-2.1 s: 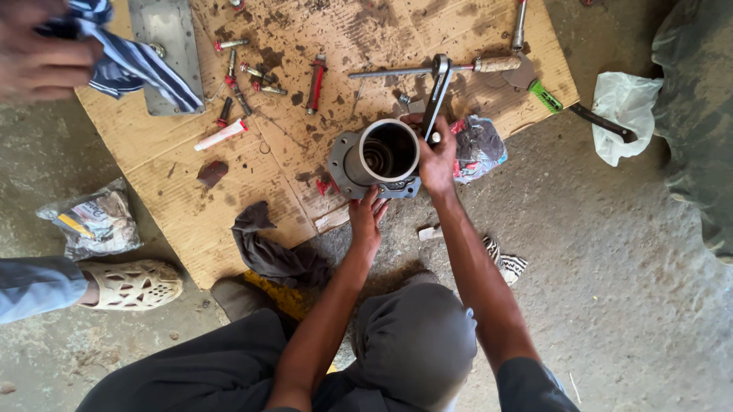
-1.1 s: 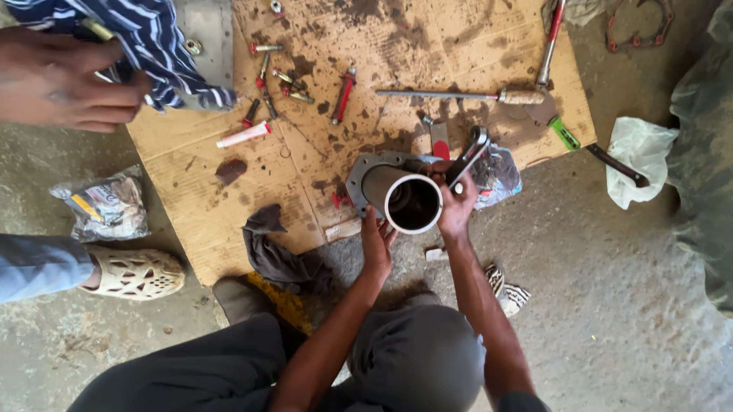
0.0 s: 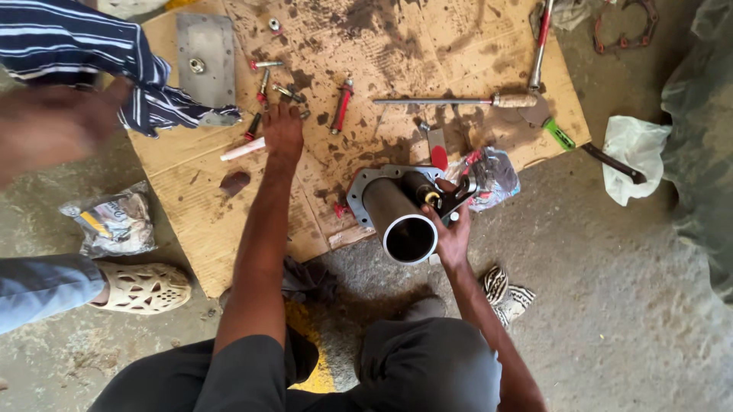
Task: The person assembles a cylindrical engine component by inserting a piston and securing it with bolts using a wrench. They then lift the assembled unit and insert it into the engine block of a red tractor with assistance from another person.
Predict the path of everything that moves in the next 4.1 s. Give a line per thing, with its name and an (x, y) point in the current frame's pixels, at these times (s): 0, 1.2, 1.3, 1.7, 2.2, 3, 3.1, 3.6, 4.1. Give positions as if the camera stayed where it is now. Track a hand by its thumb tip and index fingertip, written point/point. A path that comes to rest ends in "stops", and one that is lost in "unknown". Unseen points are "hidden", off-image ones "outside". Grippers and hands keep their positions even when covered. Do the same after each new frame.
steel bolt with red head: hidden (464, 187) (460, 187) (446, 155) (401, 156) hidden hidden hidden hidden
left hand: (298, 112)/(297, 100) (433, 177)/(438, 168) (427, 175)/(438, 166) (420, 171)/(422, 160) (408, 170)/(401, 153) (412, 151)/(399, 138) (414, 151)/(401, 138) (417, 145)/(403, 133) (412, 152)/(403, 138)
right hand: (425, 207)/(443, 184) (469, 184)/(468, 179) (467, 181)/(465, 175) (459, 155)/(458, 140) (410, 143)/(404, 137) (391, 137)/(388, 130) (395, 136)/(394, 129) (454, 173)/(456, 160) (456, 183)/(459, 159)

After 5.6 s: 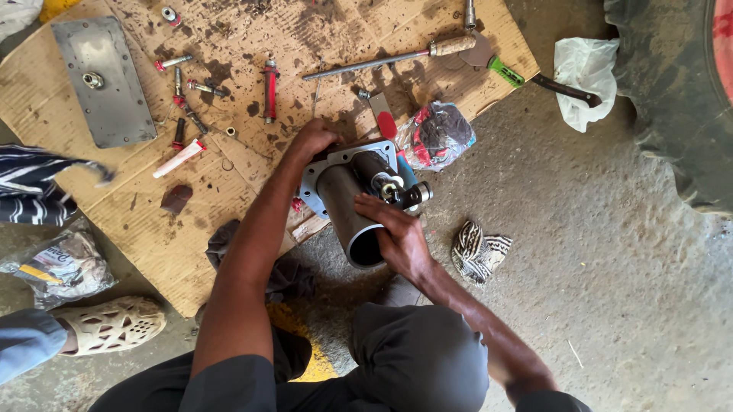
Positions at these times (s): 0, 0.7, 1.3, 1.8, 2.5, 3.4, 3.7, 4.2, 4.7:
left hand: (351, 137)/(347, 135) (362, 134)/(346, 133) (359, 161)/(348, 141) (354, 150)/(351, 139) (349, 152)/(350, 133) (341, 160)/(348, 135) (344, 162)/(346, 137) (348, 159)/(347, 142) (348, 121)/(343, 125)
right hand: (388, 231)/(359, 206) (394, 241)/(364, 216) (388, 232)/(362, 209) (384, 227)/(360, 206) (373, 208)/(355, 186) (376, 208)/(356, 186) (374, 207)/(355, 186) stops

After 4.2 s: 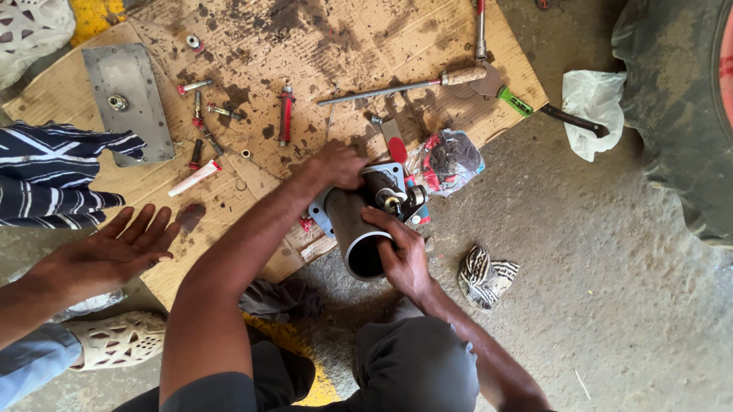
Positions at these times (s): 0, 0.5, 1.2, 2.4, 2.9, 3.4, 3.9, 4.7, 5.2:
metal cylinder assembly with flange and lever: (365, 215) (365, 216) (361, 206) (352, 166) (352, 167) (355, 173) (355, 171) (355, 171) (353, 160)
left hand: (360, 185)/(359, 168) (361, 150)/(356, 151) (356, 175)/(364, 157) (348, 146)/(352, 150) (349, 148)/(353, 146) (354, 147)/(356, 137) (353, 145)/(354, 137) (352, 143)/(353, 142) (354, 138)/(357, 138)
right hand: (386, 237)/(368, 216) (383, 234)/(366, 216) (381, 218)/(364, 198) (361, 124)/(347, 109) (367, 124)/(359, 108) (352, 221)/(358, 203) (352, 202)/(348, 199) (370, 207)/(362, 197) (366, 201)/(361, 197)

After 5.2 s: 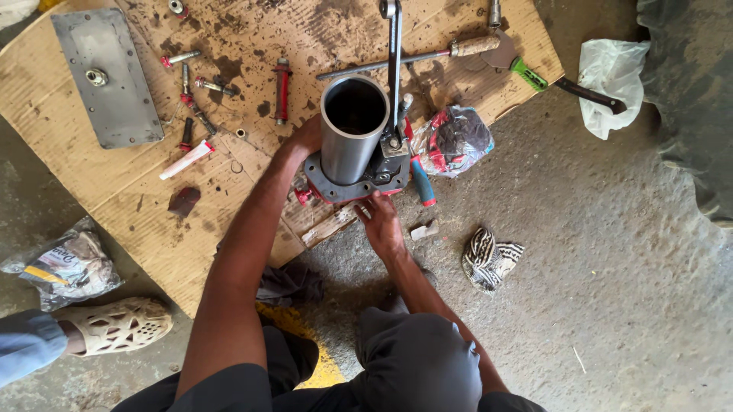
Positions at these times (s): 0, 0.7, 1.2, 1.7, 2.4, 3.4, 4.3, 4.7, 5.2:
metal cylinder assembly with flange and lever: (357, 140) (359, 146) (358, 142) (358, 145) (357, 157) (398, 387) hidden hidden hidden
left hand: (358, 115)/(361, 115) (359, 121)/(362, 112) (358, 120)/(359, 112) (360, 115)/(365, 112) (376, 119)/(385, 120) (432, 289)/(433, 278) unknown
right hand: (372, 184)/(366, 179) (367, 181)/(370, 176) (369, 178)/(372, 176) (373, 176)/(365, 176) (379, 180)/(373, 176) (474, 371)/(464, 335) unknown

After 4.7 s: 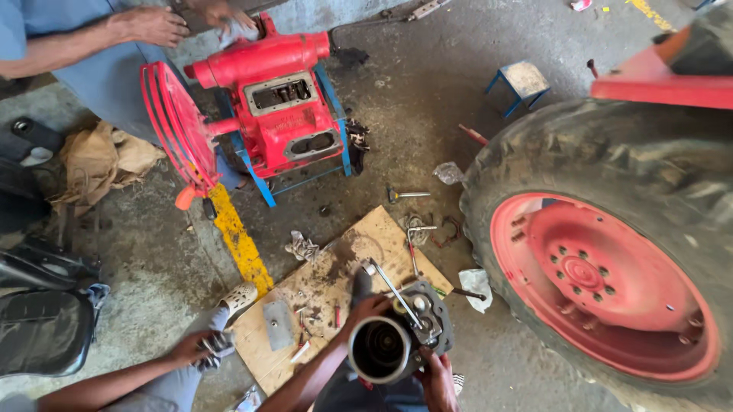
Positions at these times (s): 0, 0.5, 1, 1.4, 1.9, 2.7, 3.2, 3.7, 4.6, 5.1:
metal cylinder assembly with flange and lever: (395, 338) (363, 245) (337, 223) (332, 223) (329, 212) (321, 203) (319, 188) (320, 180) (316, 191) (318, 190)
left hand: (394, 306)/(397, 304) (368, 218)/(377, 211) (349, 200)/(354, 206) (337, 201)/(342, 207) (329, 181)/(334, 188) (326, 173)/(333, 187) (194, 118)/(213, 125) (221, 102)/(233, 116) unknown
right hand: (426, 345)/(423, 336) (389, 254)/(391, 253) (353, 231)/(356, 231) (349, 235)/(352, 236) (347, 229)/(351, 233) (330, 214)/(333, 226) (322, 188)/(327, 198) (322, 187)/(325, 198) (324, 190)/(328, 202) (327, 191)/(330, 201)

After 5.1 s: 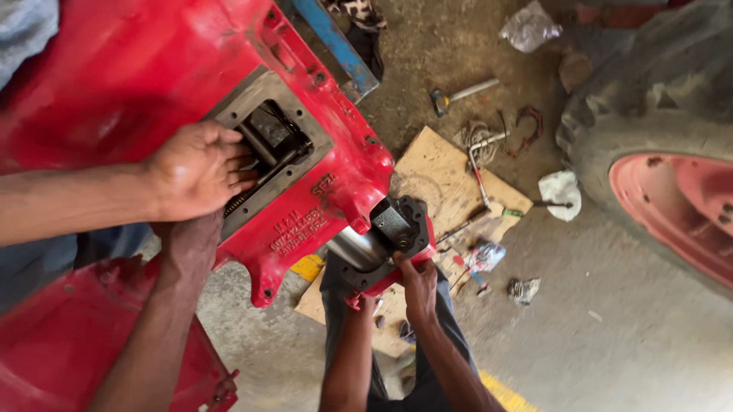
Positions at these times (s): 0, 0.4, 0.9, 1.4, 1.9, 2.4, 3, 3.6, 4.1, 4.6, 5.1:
right hand: (399, 254)/(403, 255) (401, 251)/(401, 254) (404, 253)/(400, 254) (422, 259)/(421, 259) (429, 181)/(402, 185) (422, 186)/(405, 187) (425, 192)/(412, 191) (427, 194)/(414, 195) (426, 191)/(412, 191) stops

